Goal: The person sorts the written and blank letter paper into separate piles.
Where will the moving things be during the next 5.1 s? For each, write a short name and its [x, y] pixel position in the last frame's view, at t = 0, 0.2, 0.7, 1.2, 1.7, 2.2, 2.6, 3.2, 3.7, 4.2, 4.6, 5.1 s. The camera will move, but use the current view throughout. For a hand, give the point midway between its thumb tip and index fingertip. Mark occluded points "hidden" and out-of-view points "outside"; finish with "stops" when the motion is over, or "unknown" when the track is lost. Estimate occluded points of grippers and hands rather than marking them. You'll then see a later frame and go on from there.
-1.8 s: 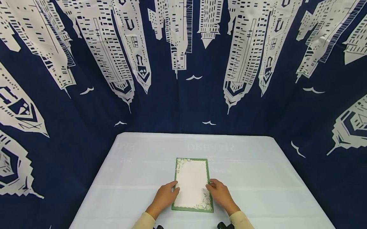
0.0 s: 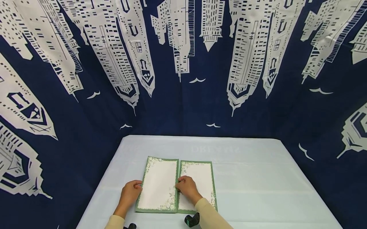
green-bordered letter paper: [197, 185] [197, 185] [197, 185] [197, 185] [197, 185] [199, 189] [221, 191] [238, 192] stops
left hand: [145, 185] [143, 186] [160, 186] [183, 185] [187, 185] [188, 186] [206, 189] [226, 191] [218, 188] [187, 184] [190, 186] [191, 187]
right hand: [180, 183] [178, 185] [209, 182] [217, 188] [216, 189] [222, 187] [245, 189] [263, 192] [249, 188] [216, 185] [215, 188] [214, 188]

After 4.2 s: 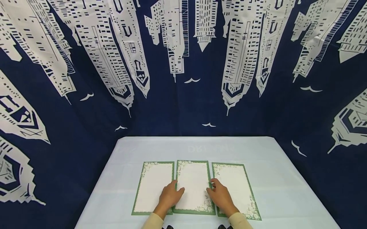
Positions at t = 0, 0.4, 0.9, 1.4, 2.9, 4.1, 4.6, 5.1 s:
green-bordered letter paper: [194, 186] [194, 186] [194, 186] [195, 187] [149, 188] [147, 184] stops
green-bordered letter paper: hidden hidden hidden hidden [193, 186] [193, 186] [193, 186] [201, 188]
left hand: [184, 184] [188, 186] [188, 187] [184, 183] [137, 186] [185, 186] [183, 184] [187, 183]
right hand: [213, 184] [212, 186] [211, 187] [214, 184] [174, 185] [211, 187] [211, 186] [222, 184]

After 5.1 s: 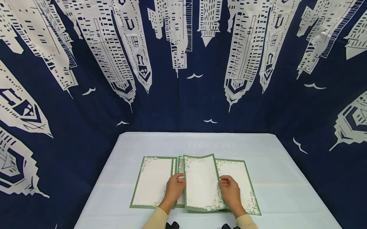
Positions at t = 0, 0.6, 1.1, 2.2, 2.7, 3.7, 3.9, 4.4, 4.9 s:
green-bordered letter paper: [202, 183] [232, 185] stops
green-bordered letter paper: hidden [194, 182] [194, 182] [194, 182] [194, 182] [188, 180] [174, 178] [153, 181] [155, 182]
left hand: [188, 178] [218, 179] [219, 181] [185, 181] [187, 181] [175, 175] [162, 174] [138, 175] [141, 176]
right hand: [223, 180] [254, 184] [259, 187] [213, 184] [212, 183] [206, 176] [193, 175] [171, 181] [188, 181]

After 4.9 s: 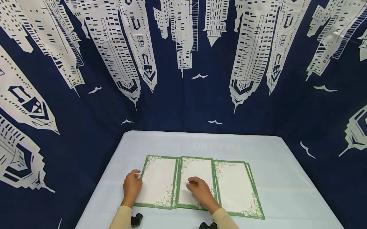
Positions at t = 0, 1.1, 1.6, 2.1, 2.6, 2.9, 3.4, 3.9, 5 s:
green-bordered letter paper: [197, 182] [197, 182] [197, 182] [224, 180] [240, 187] stops
left hand: [144, 175] [189, 183] [186, 181] [210, 179] [230, 193] [225, 192] [190, 179] [188, 180] [186, 177]
right hand: [191, 182] [215, 186] [217, 182] [247, 183] [265, 188] [264, 188] [230, 186] [218, 184] [218, 183]

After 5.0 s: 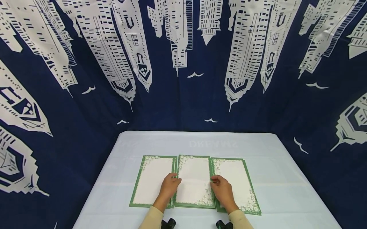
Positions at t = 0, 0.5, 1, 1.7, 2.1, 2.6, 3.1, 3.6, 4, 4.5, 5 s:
green-bordered letter paper: [194, 181] [194, 182] [183, 180] [152, 181] stops
left hand: [183, 176] [181, 175] [172, 174] [138, 176] [148, 175] [183, 178] [185, 178] [183, 177] [184, 177] [182, 176] [185, 177]
right hand: [215, 180] [215, 180] [205, 179] [171, 181] [185, 180] [214, 181] [213, 181] [214, 181] [214, 181] [216, 180] [219, 179]

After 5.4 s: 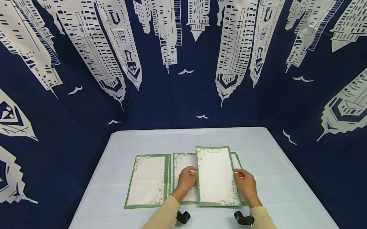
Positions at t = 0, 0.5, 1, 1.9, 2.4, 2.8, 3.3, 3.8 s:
green-bordered letter paper: [217, 176] [229, 179] stops
green-bordered letter paper: [185, 174] [185, 174] [185, 174] [185, 174] [191, 177] [190, 177] [185, 176] [158, 176]
left hand: [202, 173] [216, 174] [213, 177] [177, 175] [178, 175] [176, 176] [170, 173] [145, 174]
right hand: [238, 172] [251, 174] [247, 175] [208, 177] [209, 176] [210, 175] [207, 173] [179, 172]

